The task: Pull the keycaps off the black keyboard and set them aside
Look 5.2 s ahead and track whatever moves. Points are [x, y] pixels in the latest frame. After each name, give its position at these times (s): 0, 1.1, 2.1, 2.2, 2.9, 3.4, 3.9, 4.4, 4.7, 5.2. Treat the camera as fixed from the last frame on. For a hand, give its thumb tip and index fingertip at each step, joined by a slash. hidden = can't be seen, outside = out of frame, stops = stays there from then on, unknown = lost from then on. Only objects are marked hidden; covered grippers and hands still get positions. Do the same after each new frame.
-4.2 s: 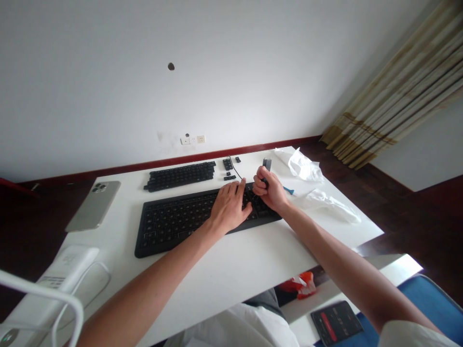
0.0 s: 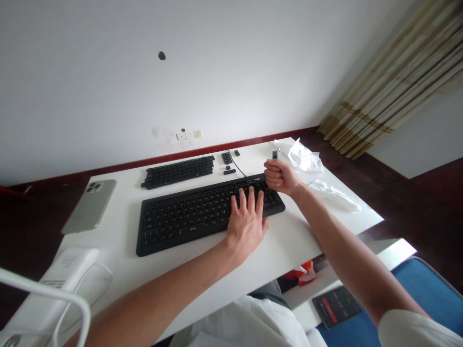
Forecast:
dark grey prying tool: [275, 161] [267, 190] [253, 157] [253, 157] [246, 157] [246, 156] [259, 160] [280, 166] [286, 164] [282, 167]
left hand: [266, 218]/[261, 191] [263, 209]/[249, 182] [263, 209]/[254, 184] [263, 209]/[254, 184] [263, 209]/[254, 184] [264, 209]/[254, 184] [263, 208]/[251, 183] [262, 208]/[249, 183] [264, 212]/[257, 196] [267, 218]/[260, 203]
right hand: [265, 162]/[277, 172] [259, 198]/[264, 195] [246, 162]/[247, 159] [246, 163]/[247, 159] [242, 160]/[243, 160] [241, 160]/[242, 160] unknown

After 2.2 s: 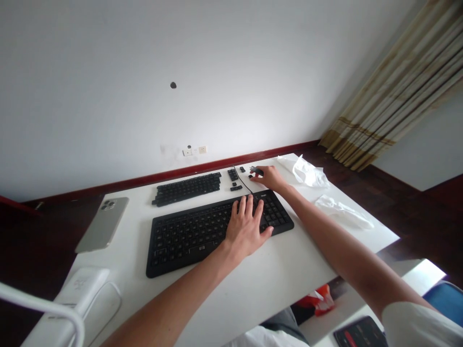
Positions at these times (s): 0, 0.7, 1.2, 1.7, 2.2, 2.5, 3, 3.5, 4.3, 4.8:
dark grey prying tool: [258, 173] [252, 173] [252, 173] [265, 177] [286, 183] [292, 181] [288, 184] [284, 184] [283, 194] [286, 188]
left hand: [272, 226]/[261, 200] [272, 226]/[261, 200] [272, 226]/[261, 200] [271, 225]/[258, 199] [270, 225]/[257, 199] [273, 229]/[265, 213] [276, 236]/[268, 219] [274, 231]/[270, 222] [269, 236]/[270, 223] [267, 237]/[273, 218]

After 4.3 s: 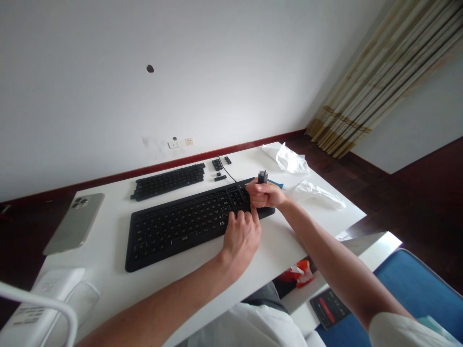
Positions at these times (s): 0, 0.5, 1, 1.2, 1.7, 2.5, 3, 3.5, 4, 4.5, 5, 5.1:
dark grey prying tool: [262, 180] [266, 175] [273, 178] [262, 197] [257, 174] [238, 164] [237, 163] [241, 159] [273, 153] [275, 159] stops
black keycap: hidden hidden hidden [251, 204] [243, 183] [231, 167] stops
left hand: [251, 222]/[253, 210] [249, 223]/[255, 205] [274, 250]/[283, 241] [276, 250]/[280, 242] [274, 251]/[276, 245] [275, 251]/[275, 246] [275, 250]/[275, 246] [275, 251]/[275, 247] [275, 251]/[276, 247] [260, 215]/[252, 197] [262, 213]/[248, 186] [262, 213]/[248, 187]
right hand: [257, 185]/[264, 192] [259, 175]/[265, 183] [257, 188]/[261, 188] [253, 208]/[252, 204] [245, 183]/[245, 181] [232, 166]/[234, 167] [232, 166]/[233, 166] [235, 160]/[239, 163] [258, 146]/[268, 162] [263, 152]/[271, 167] stops

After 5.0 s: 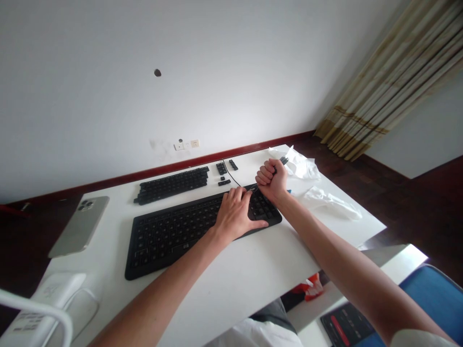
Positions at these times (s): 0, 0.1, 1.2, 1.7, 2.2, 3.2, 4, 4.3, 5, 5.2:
dark grey prying tool: [280, 165] [280, 164] [267, 170] [270, 165] [263, 164] [250, 162] [264, 167] [263, 165] [239, 168] [237, 168]
right hand: [267, 159]/[275, 173] [267, 159]/[275, 173] [256, 171]/[266, 181] [262, 160]/[267, 175] unknown

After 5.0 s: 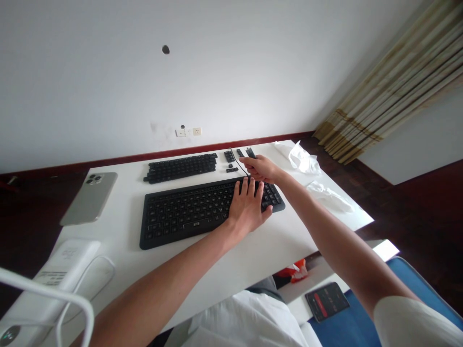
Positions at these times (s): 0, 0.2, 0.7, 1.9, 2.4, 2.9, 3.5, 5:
dark grey prying tool: [252, 155] [250, 155] [249, 157] [294, 151] [293, 152] [284, 150] [267, 156] [249, 158]
right hand: [238, 159]/[254, 167] [236, 159]/[253, 167] [236, 160]/[252, 170] [282, 142]/[287, 158] [280, 144]/[285, 159] [271, 145]/[279, 159] [254, 160]/[268, 169] [238, 162]/[253, 171]

